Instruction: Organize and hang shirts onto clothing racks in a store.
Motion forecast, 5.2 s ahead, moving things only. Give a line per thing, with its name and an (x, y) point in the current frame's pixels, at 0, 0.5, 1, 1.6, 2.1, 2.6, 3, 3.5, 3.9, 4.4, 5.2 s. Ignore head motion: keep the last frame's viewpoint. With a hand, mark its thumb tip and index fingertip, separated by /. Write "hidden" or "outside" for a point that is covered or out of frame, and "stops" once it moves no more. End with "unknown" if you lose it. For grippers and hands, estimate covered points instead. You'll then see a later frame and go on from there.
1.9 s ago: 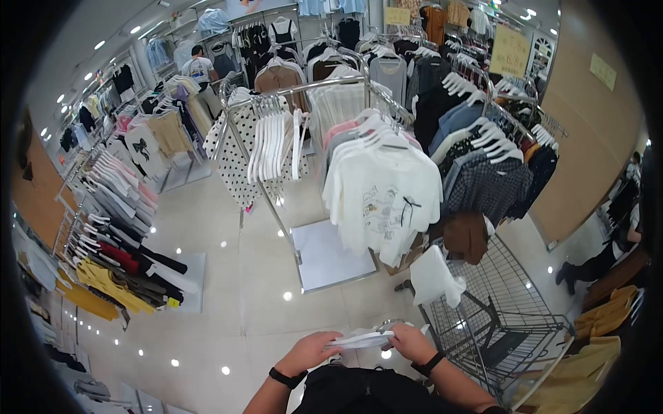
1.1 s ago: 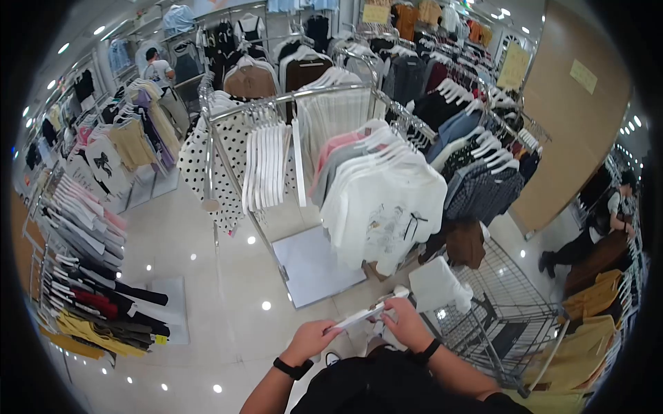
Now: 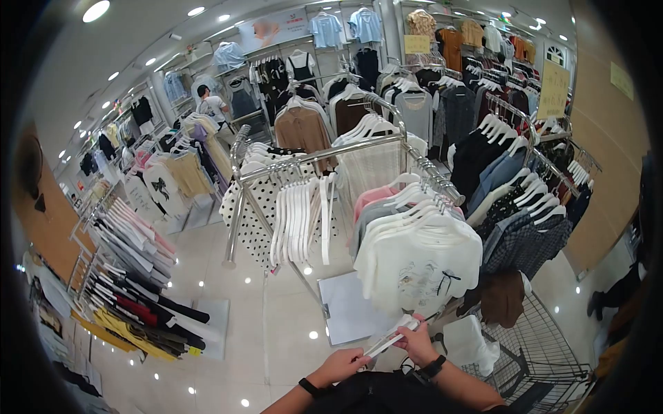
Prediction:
white printed T-shirt with pink accent: (385, 345) (350, 362) (344, 376) (416, 375) (432, 395) (395, 398) (375, 394) (354, 383) (380, 374) (427, 295) (420, 280)
white plastic hanger: (394, 335) (400, 369) (421, 370) (511, 374) (477, 375) (428, 392) (380, 399) (345, 386) (383, 360) (442, 243) (437, 235)
left hand: (367, 356)/(358, 359) (323, 379)/(311, 383) (347, 387)/(341, 386) (437, 396)/(436, 392) (450, 403)/(448, 400) (395, 401)/(392, 400) (353, 398)/(354, 394) (326, 393)/(327, 385) (354, 366)/(355, 360) (381, 266)/(395, 257) (442, 218)/(451, 210)
right hand: (402, 325)/(414, 313) (418, 354)/(415, 350) (438, 384)/(440, 375) (536, 346)/(524, 358) (506, 353)/(493, 366) (434, 384)/(436, 387) (375, 392)/(384, 390) (350, 380)/(358, 377) (392, 358)/(398, 357) (465, 236)/(466, 238) (454, 236)/(455, 233)

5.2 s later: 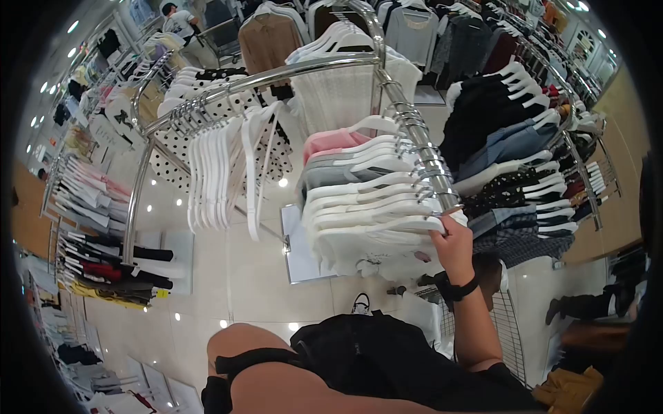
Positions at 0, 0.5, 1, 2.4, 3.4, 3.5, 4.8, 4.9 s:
white plastic hanger: (404, 224) (395, 208) stops
white printed T-shirt: (443, 323) (443, 323) (423, 324) outside outside outside (262, 388) (257, 382)
right hand: (429, 228)/(432, 221) (484, 274)/(485, 275) (438, 341)/(445, 342) outside outside outside (290, 393)/(298, 389) (282, 385)/(288, 380)

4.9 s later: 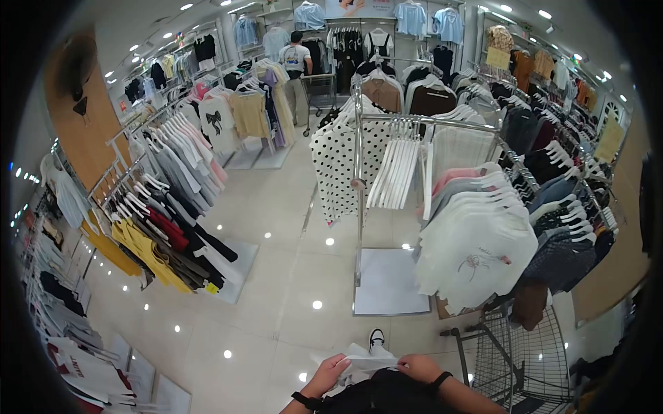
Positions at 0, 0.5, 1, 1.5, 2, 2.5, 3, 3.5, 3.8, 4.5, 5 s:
white printed T-shirt: (368, 364) (340, 313) (333, 290) (310, 283) (295, 284) (317, 285) (385, 291) (476, 335) (482, 360) (468, 367) (452, 355)
white plastic hanger: hidden (378, 179) (378, 179) (385, 166) (386, 179) (392, 262) (442, 322) (516, 362) (507, 369) (468, 368) (470, 355)
left hand: (348, 359)/(351, 364) (330, 313)/(330, 324) (322, 296)/(324, 301) (305, 291)/(309, 292) (299, 292)/(298, 300) (312, 282)/(314, 289) (389, 297)/(378, 302) (477, 339)/(461, 342) (487, 338)/(481, 348) (480, 345)/(471, 353) (449, 341)/(439, 341)
right hand: (398, 364)/(401, 362) (371, 225)/(368, 212) (366, 189)/(373, 179) (371, 183)/(368, 180) (368, 200)/(368, 197) (384, 282)/(387, 281) (456, 337)/(460, 341) (547, 335)/(534, 342) (540, 356)/(529, 359) (500, 361)/(486, 365) (471, 353)/(469, 355)

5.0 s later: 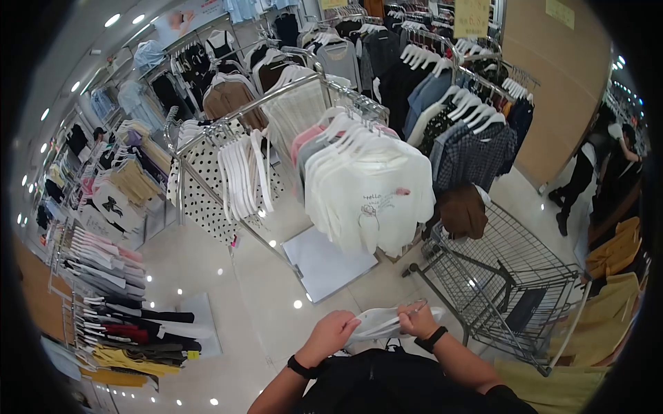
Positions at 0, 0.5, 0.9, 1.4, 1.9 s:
white printed T-shirt: (376, 326) (342, 332) (325, 327) (343, 249) (375, 173)
white plastic hanger: (406, 312) (356, 319) (331, 313) (375, 202) (374, 156)
left hand: (357, 319)/(350, 322) (327, 338)/(326, 336) (309, 331)/(308, 330) (282, 302)/(283, 302) (309, 334)/(308, 333)
right hand: (401, 312)/(402, 314) (353, 317)/(358, 317) (328, 309)/(338, 310) (385, 180)/(392, 192) (381, 142)/(385, 147)

